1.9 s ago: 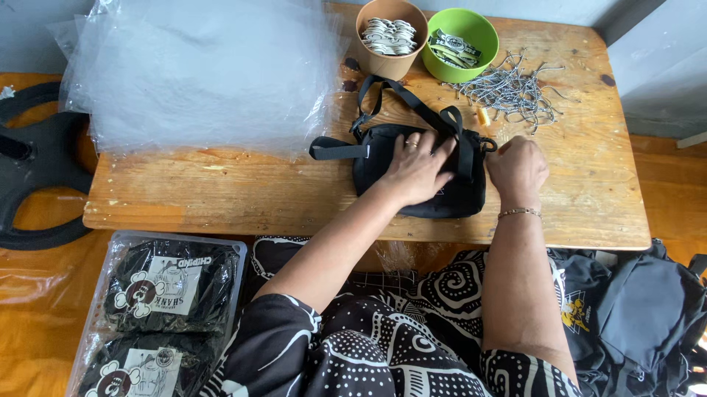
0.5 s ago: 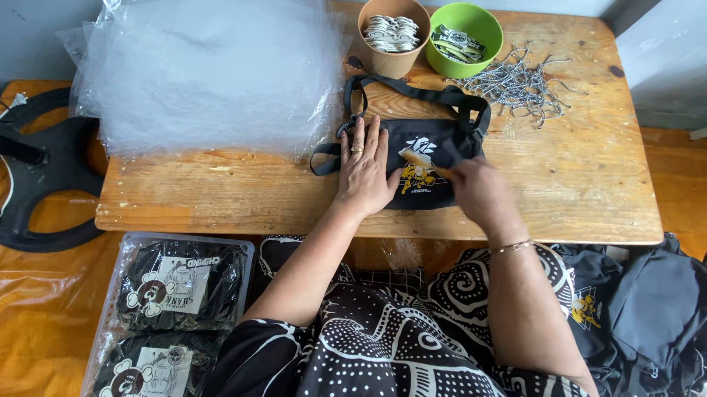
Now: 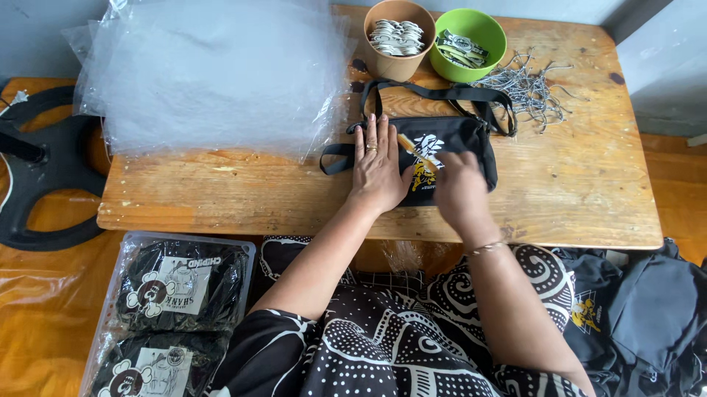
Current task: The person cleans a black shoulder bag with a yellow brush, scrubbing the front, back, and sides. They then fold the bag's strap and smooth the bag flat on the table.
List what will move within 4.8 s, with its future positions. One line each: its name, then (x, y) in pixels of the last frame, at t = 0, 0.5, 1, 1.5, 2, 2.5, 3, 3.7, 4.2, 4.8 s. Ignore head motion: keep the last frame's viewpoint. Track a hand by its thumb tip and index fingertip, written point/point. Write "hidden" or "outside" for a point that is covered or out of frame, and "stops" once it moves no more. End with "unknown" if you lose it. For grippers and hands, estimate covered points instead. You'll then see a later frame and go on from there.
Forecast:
black shoulder bag: (425, 161) (415, 160) (413, 156) (415, 156) (417, 154) (415, 155) (415, 149) stops
yellow brush: (423, 156) (467, 148) (462, 137) (448, 138) (463, 141) (452, 140) (446, 144) (475, 130) (477, 138) (457, 149)
left hand: (413, 170)/(392, 128) (404, 175)/(383, 115) (404, 176)/(381, 113) (406, 176)/(388, 111) (408, 173)/(399, 126) (412, 175)/(390, 126) (416, 153)/(401, 119) (425, 153)/(420, 119) (425, 152)/(421, 119) (427, 135)/(410, 106)
right hand: (440, 172)/(437, 157) (481, 165)/(477, 156) (477, 152)/(477, 149) (461, 158)/(450, 149) (479, 157)/(468, 151) (466, 157)/(460, 151) (459, 155)/(453, 151) (489, 134)/(489, 127) (492, 142)/(492, 134) (471, 153)/(469, 148)

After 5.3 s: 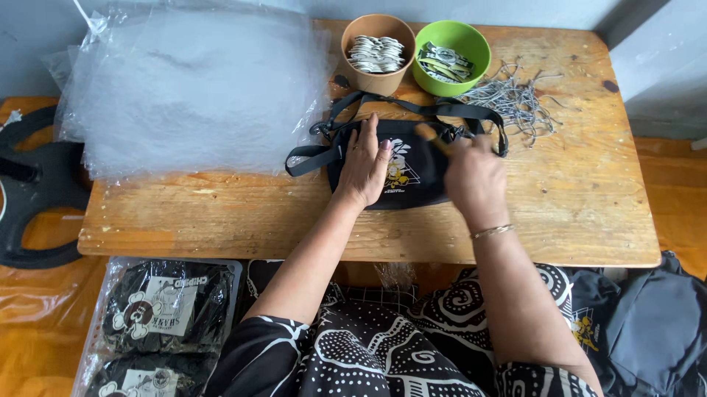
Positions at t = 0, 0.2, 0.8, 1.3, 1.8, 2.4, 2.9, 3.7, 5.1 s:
black shoulder bag: (395, 164) (397, 164) (397, 161) (401, 150) (400, 153) (396, 156) (401, 158) stops
yellow brush: (440, 144) (408, 172) (385, 184) (381, 194) (387, 194) (415, 144) (458, 141) (477, 158) (480, 164)
left hand: (388, 143)/(375, 112) (387, 140)/(375, 110) (380, 101)/(370, 106) (360, 121)/(368, 100) (381, 139)/(379, 110) (388, 142)/(376, 108) (392, 148)/(380, 115) (398, 151)/(384, 117) (415, 166)/(392, 136)
right hand: (460, 160)/(454, 155) (411, 178)/(402, 173) (406, 194)/(387, 193) (399, 203)/(388, 204) (400, 205)/(395, 203) (429, 162)/(427, 160) (469, 152)/(470, 149) (492, 169)/(490, 159) (495, 170)/(493, 161)

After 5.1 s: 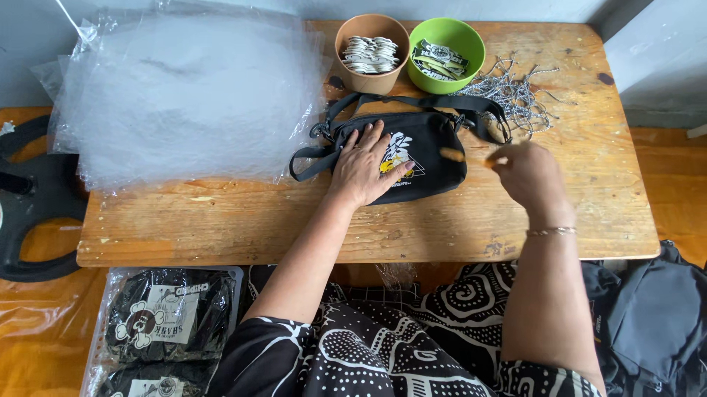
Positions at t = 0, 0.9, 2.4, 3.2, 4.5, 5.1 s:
yellow brush: (477, 161) (471, 139) (404, 150) (397, 193) (426, 182) (448, 136)
left hand: (413, 166)/(388, 137) (410, 169)/(389, 138) (400, 157)/(378, 115) (396, 154)/(379, 120) (399, 156)/(385, 131) (392, 155)/(374, 114)
right hand: (493, 167)/(490, 158) (485, 150)/(482, 140) (419, 158)/(413, 157) (402, 192)/(393, 186) (432, 180)/(428, 176) (463, 144)/(457, 140)

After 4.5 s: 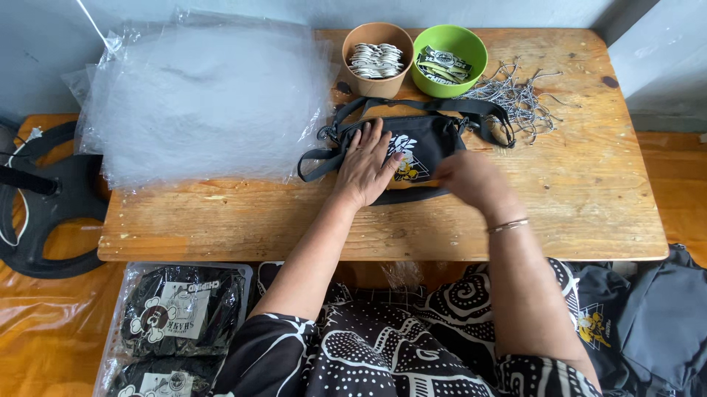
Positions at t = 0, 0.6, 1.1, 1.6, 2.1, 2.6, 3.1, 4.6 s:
yellow brush: (431, 183) (452, 138) (408, 184) (404, 169) (403, 146) (464, 149) (472, 141) (423, 187)
left hand: (404, 157)/(390, 134) (396, 155)/(380, 117) (394, 155)/(379, 115) (393, 156)/(381, 119) (398, 157)/(384, 120) (398, 155)/(384, 121) (398, 155)/(385, 121) (404, 152)/(386, 130)
right hand: (437, 181)/(433, 177) (467, 146)/(461, 142) (414, 182)/(410, 181) (411, 174)/(408, 166) (418, 157)/(414, 154) (479, 157)/(476, 150) (486, 153)/(484, 146) (437, 184)/(431, 182)

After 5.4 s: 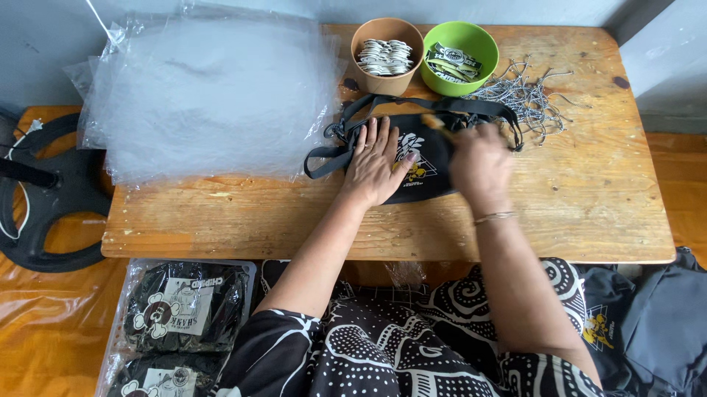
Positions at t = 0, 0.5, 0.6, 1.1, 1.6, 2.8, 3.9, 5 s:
black shoulder bag: (409, 158) (413, 158) (413, 157) (413, 156) (414, 157) (410, 158) (412, 158) (433, 161)
yellow brush: (447, 135) (497, 155) (483, 168) (479, 177) (477, 132) (439, 137) (477, 165) (508, 133)
left hand: (416, 155)/(396, 130) (416, 166)/(398, 129) (414, 166)/(398, 129) (415, 167)/(398, 128) (411, 157)/(394, 116) (399, 150)/(385, 114) (421, 159)/(394, 132) (421, 227)/(405, 156)
right hand: (463, 144)/(457, 143) (520, 162)/(513, 157) (503, 172)/(496, 167) (501, 181)/(492, 178) (491, 147)/(491, 140) (456, 148)/(448, 144) (495, 172)/(486, 167) (493, 154)/(503, 136)

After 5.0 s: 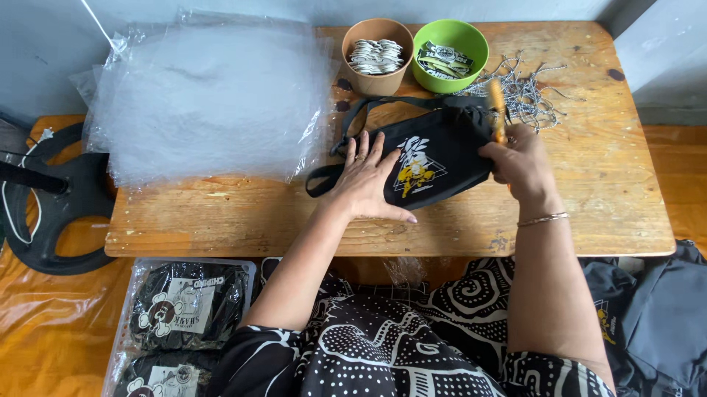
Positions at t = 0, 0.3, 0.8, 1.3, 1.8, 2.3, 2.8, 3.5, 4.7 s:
black shoulder bag: (425, 158) (430, 140) (432, 153) (410, 156) (424, 154) (406, 153) (405, 155) (410, 158) (407, 161)
yellow brush: (499, 128) (515, 134) (554, 122) (481, 132) (502, 115) (468, 125) (423, 139) (394, 164) (449, 126)
left hand: (413, 222)/(397, 153) (397, 174)/(394, 171) (387, 126)/(367, 97) (373, 132)/(348, 114) (365, 131)/(358, 143) (382, 159)/(331, 113) (407, 174)/(367, 130) (397, 184)/(368, 134) (417, 187)/(378, 145)
right hand: (485, 149)/(495, 131) (499, 142)/(497, 134) (516, 113)/(514, 129) (468, 154)/(479, 150) (480, 125)/(488, 130) (456, 134)/(475, 123) (433, 150)/(431, 146) (397, 172)/(394, 168) (464, 138)/(461, 141)

